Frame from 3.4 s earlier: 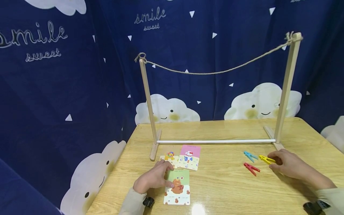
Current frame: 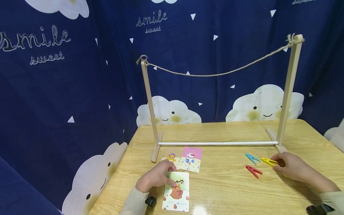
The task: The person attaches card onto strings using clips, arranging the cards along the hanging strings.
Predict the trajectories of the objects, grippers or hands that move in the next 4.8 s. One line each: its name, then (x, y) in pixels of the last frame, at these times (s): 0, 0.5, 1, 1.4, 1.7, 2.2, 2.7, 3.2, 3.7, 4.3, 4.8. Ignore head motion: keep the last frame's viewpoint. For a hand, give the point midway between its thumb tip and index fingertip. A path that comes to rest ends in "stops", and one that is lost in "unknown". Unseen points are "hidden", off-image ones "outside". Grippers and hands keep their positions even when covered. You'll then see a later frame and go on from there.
green and white bear card: (176, 191) (176, 188) (175, 187) (175, 186) (175, 186) (178, 178) (180, 169) (180, 160) (185, 153) (187, 147) (184, 136)
yellow clothespin: (269, 162) (270, 161) (269, 160) (269, 159) (269, 157) (265, 153) (261, 148) (257, 144) (252, 139) (246, 135) (245, 131)
left hand: (178, 179) (178, 174) (178, 171) (178, 170) (178, 169) (181, 162) (182, 153) (182, 144) (187, 137) (189, 130) (182, 121)
right hand: (273, 164) (274, 163) (273, 162) (273, 161) (272, 160) (269, 154) (265, 151) (260, 147) (255, 142) (249, 138) (248, 134)

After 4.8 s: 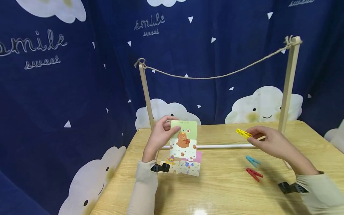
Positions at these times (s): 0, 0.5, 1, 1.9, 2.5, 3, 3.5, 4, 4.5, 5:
green and white bear card: (183, 139) (179, 128) (173, 120) (167, 106) (164, 100) (163, 98) (164, 97) stops
yellow clothespin: (244, 134) (240, 126) (233, 112) (215, 84) (196, 67) (183, 63) (178, 66) (172, 71) (172, 74) (171, 76)
left hand: (180, 124) (174, 117) (169, 110) (163, 96) (161, 88) (159, 84) stops
right hand: (248, 137) (244, 129) (238, 115) (218, 82) (200, 65) (187, 60) (182, 62) (178, 66) (177, 69) (175, 71)

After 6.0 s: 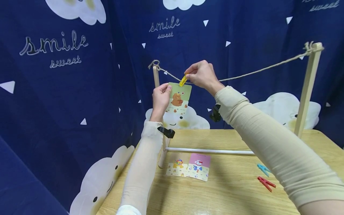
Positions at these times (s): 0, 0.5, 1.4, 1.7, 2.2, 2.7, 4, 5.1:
left hand: (173, 86) (174, 85) (173, 84) (173, 84) (170, 86) (172, 95) (200, 141) (202, 156)
right hand: (187, 75) (188, 75) (187, 75) (188, 75) (202, 71) (218, 88) (256, 135) (265, 156)

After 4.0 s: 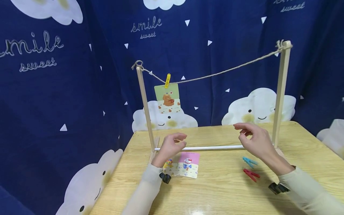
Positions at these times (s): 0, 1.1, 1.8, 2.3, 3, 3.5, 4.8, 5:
left hand: (188, 139) (190, 154) (191, 157) stops
right hand: (239, 130) (249, 148) (249, 157) (249, 159) (249, 161) (251, 163) stops

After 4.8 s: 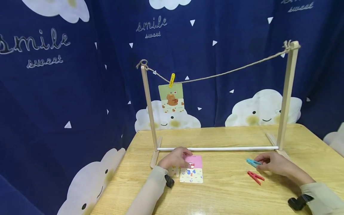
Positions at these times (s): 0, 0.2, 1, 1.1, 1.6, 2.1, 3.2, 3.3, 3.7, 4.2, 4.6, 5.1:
pink cartoon cat card: (191, 169) (191, 169) (191, 169) (191, 170) (193, 169) (194, 168) (195, 167) (195, 167) (196, 165) (197, 165) (196, 162) (197, 161)
left hand: (193, 161) (192, 160) (193, 160) (192, 160) (193, 159) (194, 157) (194, 153) (194, 153) (195, 152) (196, 151) stops
right hand: (256, 165) (256, 164) (256, 164) (256, 165) (256, 164) (257, 164) (257, 162) (257, 162) (257, 161) (256, 160) stops

